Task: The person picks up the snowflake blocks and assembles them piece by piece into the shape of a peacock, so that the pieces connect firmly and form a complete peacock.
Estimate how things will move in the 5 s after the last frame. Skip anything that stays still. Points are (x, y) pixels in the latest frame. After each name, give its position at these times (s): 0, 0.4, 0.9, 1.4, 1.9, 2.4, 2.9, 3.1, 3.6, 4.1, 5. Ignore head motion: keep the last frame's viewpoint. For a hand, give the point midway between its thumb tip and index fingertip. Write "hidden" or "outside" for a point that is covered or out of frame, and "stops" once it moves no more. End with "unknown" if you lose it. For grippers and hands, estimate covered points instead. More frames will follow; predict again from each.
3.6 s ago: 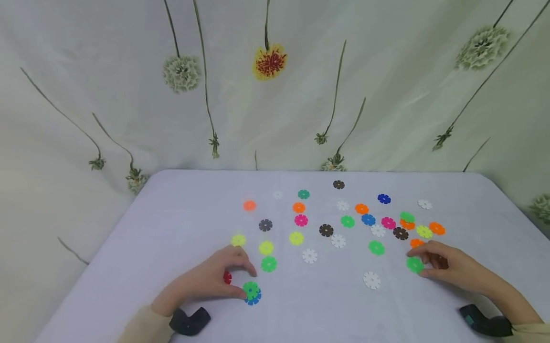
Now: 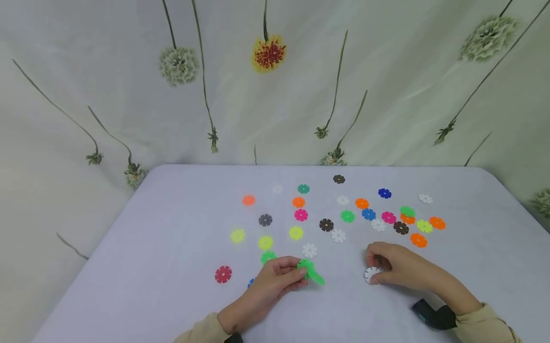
green snowflake block: (316, 278) (319, 282) (318, 281) (315, 277) (313, 276) (306, 277) (305, 281) (304, 281) (306, 276) (301, 280) (298, 282)
white snowflake block: (372, 275) (328, 267) (321, 265) (316, 263) (316, 267) (313, 269) (311, 274) (311, 274) (312, 269) (310, 278) (307, 281)
brown snowflake block: (327, 225) (327, 225) (327, 225) (327, 225) (325, 228) (314, 253) (309, 261) (308, 260) (314, 257) (318, 270) (315, 272)
blue snowflake block: (369, 214) (369, 214) (369, 214) (369, 214) (369, 214) (369, 214) (369, 214) (369, 214) (369, 214) (357, 225) (314, 252)
right hand: (356, 273) (319, 264) (310, 268) (306, 263) (313, 229) (307, 252) (301, 264) (301, 263) (354, 211) (351, 221) (309, 251)

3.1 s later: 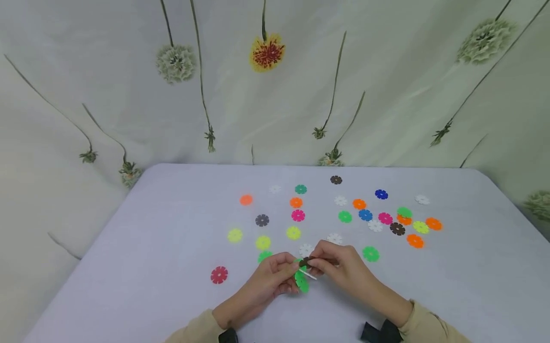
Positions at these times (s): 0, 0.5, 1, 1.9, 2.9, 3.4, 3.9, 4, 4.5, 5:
green snowflake block: (301, 268) (299, 261) (302, 265) (301, 266) (298, 262) (297, 262) (305, 275) (306, 274) (304, 279) (303, 280)
green snowflake block: (302, 282) (303, 277) (298, 280) (296, 283) (294, 280) (294, 280) (296, 287) (295, 287) (291, 291) (291, 293)
white snowflake block: (308, 274) (309, 270) (308, 279) (305, 282) (303, 278) (304, 278) (305, 292) (304, 292) (301, 296) (300, 299)
brown snowflake block: (306, 261) (312, 258) (316, 271) (312, 273) (309, 267) (310, 267) (314, 287) (314, 288) (310, 292) (311, 296)
blue snowflake block: (365, 215) (365, 215) (355, 225) (312, 252) (308, 254) (306, 255) (315, 275) (315, 275) (313, 279) (313, 282)
pink snowflake block: (385, 218) (385, 218) (385, 218) (385, 218) (385, 218) (383, 219) (318, 253) (314, 259) (312, 264) (311, 268)
left hand: (291, 267) (290, 264) (291, 267) (290, 267) (287, 264) (286, 264) (293, 272) (293, 272) (291, 275) (291, 278)
right hand: (298, 263) (351, 211) (349, 222) (307, 252) unknown

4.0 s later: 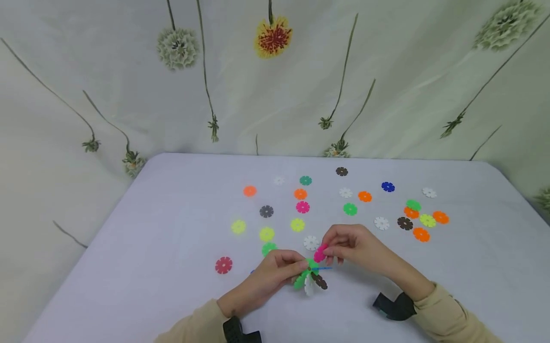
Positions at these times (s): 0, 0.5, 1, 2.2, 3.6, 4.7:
green snowflake block: (312, 267) (310, 272) (310, 274) (301, 251) stops
green snowflake block: (301, 280) (297, 284) (297, 286) (314, 259) (314, 253) (313, 250)
white snowflake block: (309, 285) (306, 289) (306, 292) (310, 246) (310, 244) (306, 243)
brown snowflake block: (320, 281) (317, 285) (318, 290) (302, 239) (298, 239) (297, 239)
blue snowflake block: (322, 269) (321, 273) (322, 276) (292, 240) (289, 242) (288, 242)
pink snowflake block: (321, 252) (320, 258) (318, 262) (287, 247) stops
green snowflake block: (377, 247) (377, 247) (377, 247) (362, 244) (328, 251) (326, 250)
left hand: (299, 265) (297, 268) (297, 271) (293, 255) stops
right hand: (314, 250) (311, 259) (311, 263) (350, 245) (315, 253) (320, 247)

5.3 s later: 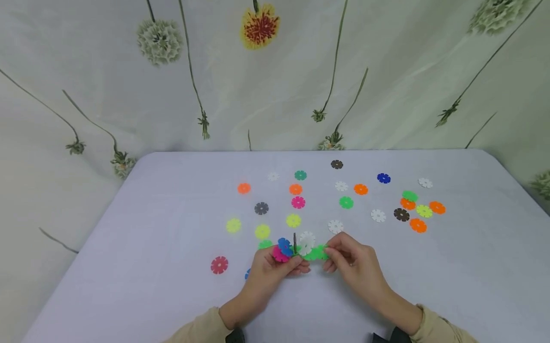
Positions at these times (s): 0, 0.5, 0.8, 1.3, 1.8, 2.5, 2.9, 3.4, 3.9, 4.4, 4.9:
green snowflake block: (297, 253) (291, 243) (297, 247) (305, 256) (302, 254) (304, 258) (302, 250) (307, 257) (309, 259) (312, 265) (312, 265)
green snowflake block: (310, 255) (303, 244) (310, 252) (316, 263) (314, 261) (316, 264) (313, 260) (317, 267) (318, 271) (321, 278) (321, 278)
white snowflake block: (305, 247) (304, 235) (307, 241) (317, 251) (313, 250) (315, 254) (313, 249) (318, 258) (320, 262) (326, 270) (326, 270)
brown snowflake block: (295, 243) (289, 230) (298, 234) (308, 245) (306, 242) (308, 247) (306, 240) (313, 247) (316, 251) (322, 259) (322, 259)
blue snowflake block: (285, 247) (280, 233) (289, 235) (297, 246) (294, 243) (296, 248) (295, 240) (302, 245) (304, 248) (311, 254) (311, 253)
pink snowflake block: (280, 254) (276, 243) (282, 243) (289, 250) (287, 249) (289, 255) (287, 245) (293, 249) (295, 251) (300, 259) (300, 258)
green snowflake block: (321, 252) (317, 244) (322, 255) (327, 263) (325, 259) (329, 264) (326, 262) (329, 273) (331, 275) (331, 279) (331, 282)
orange snowflake block: (418, 225) (419, 225) (419, 225) (343, 233) (330, 244) (327, 249) (327, 244) (333, 255) (335, 259) (339, 267) (339, 268)
brown snowflake block: (401, 214) (401, 214) (401, 214) (401, 214) (401, 214) (401, 214) (401, 214) (394, 216) (397, 218) (333, 248) (333, 248)
left hand: (292, 256) (286, 249) (290, 252) (294, 261) (293, 260) (297, 265) (294, 257) (298, 262) (300, 265) (302, 271) (302, 270)

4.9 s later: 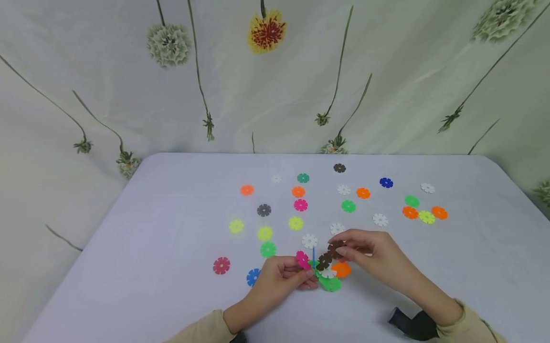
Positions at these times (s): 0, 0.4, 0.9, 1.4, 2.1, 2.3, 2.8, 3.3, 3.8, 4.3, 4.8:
green snowflake block: (315, 267) (312, 265) (315, 272) (317, 269) (316, 271) (315, 271) (315, 275) (321, 282) (320, 283) (317, 284) (315, 280)
green snowflake block: (323, 280) (322, 278) (322, 283) (323, 283) (319, 286) (319, 286) (317, 290) (321, 297) (318, 299) (315, 299) (313, 294)
white snowflake block: (328, 272) (327, 270) (328, 275) (329, 277) (326, 281) (326, 281) (325, 284) (331, 293) (327, 296) (324, 296) (323, 291)
brown snowflake block: (324, 261) (323, 260) (323, 265) (325, 265) (324, 268) (324, 269) (323, 272) (330, 280) (330, 283) (328, 283) (325, 278)
blue snowflake block: (314, 255) (312, 254) (314, 260) (316, 257) (318, 257) (319, 258) (317, 263) (324, 269) (327, 271) (325, 273) (322, 266)
pink snowflake block: (302, 260) (301, 258) (303, 264) (305, 259) (307, 257) (308, 258) (307, 261) (313, 267) (316, 266) (315, 266) (312, 262)
green snowflake block: (333, 284) (332, 283) (331, 288) (331, 293) (326, 301) (325, 303) (323, 305) (325, 314) (319, 317) (314, 315) (314, 310)
orange snowflake block: (341, 270) (340, 268) (341, 274) (344, 277) (341, 287) (341, 288) (339, 291) (343, 302) (339, 309) (336, 310) (334, 303)
brown snowflake block: (337, 249) (335, 247) (329, 253) (336, 256) (338, 260) (339, 262) (337, 265) (344, 276) (347, 283) (344, 285) (340, 277)
white snowflake block: (380, 219) (380, 219) (380, 219) (361, 225) (333, 235) (325, 241) (320, 247) (329, 256) (335, 260) (335, 262) (330, 261)
green snowflake block: (348, 206) (348, 206) (348, 206) (348, 206) (348, 206) (348, 206) (348, 206) (348, 205) (323, 231) (315, 248) (311, 248)
left hand: (304, 272) (304, 272) (304, 277) (305, 276) (305, 276) (305, 276) (303, 279) (305, 288) (305, 286) (302, 285) (299, 280)
right hand: (322, 249) (321, 247) (316, 253) (353, 214) (319, 231) (313, 238) (307, 246) (337, 203) (308, 230) (300, 243) (296, 243)

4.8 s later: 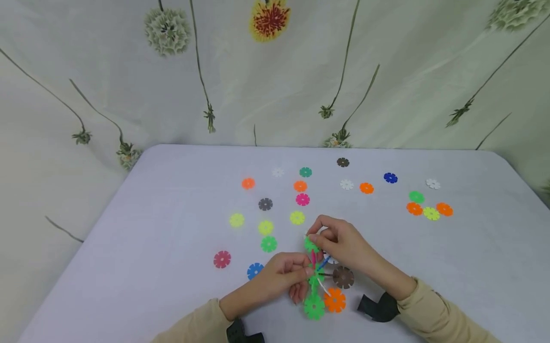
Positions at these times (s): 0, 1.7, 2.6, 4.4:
green snowflake block: (316, 276) (313, 263) (319, 284) (321, 289)
green snowflake block: (315, 291) (313, 279) (312, 299) (314, 306)
white snowflake block: (324, 288) (320, 271) (323, 299) (324, 304)
brown snowflake block: (327, 274) (322, 259) (329, 287) (329, 292)
blue snowflake block: (324, 263) (316, 250) (325, 274) (325, 279)
pink snowflake block: (314, 258) (306, 249) (316, 267) (318, 272)
green snowflake block: (315, 307) (320, 295) (312, 318) (316, 324)
orange snowflake block: (335, 300) (336, 282) (334, 315) (335, 323)
brown snowflake block: (343, 277) (337, 256) (344, 293) (345, 299)
white snowflake block: (333, 258) (323, 237) (338, 265) (337, 269)
green snowflake block: (313, 245) (304, 235) (319, 252) (319, 256)
orange snowflake block: (444, 209) (421, 194) (324, 233) (319, 241)
left hand: (300, 276) (301, 266) (308, 282) (305, 290)
right hand: (298, 239) (403, 190) (308, 225) (403, 193)

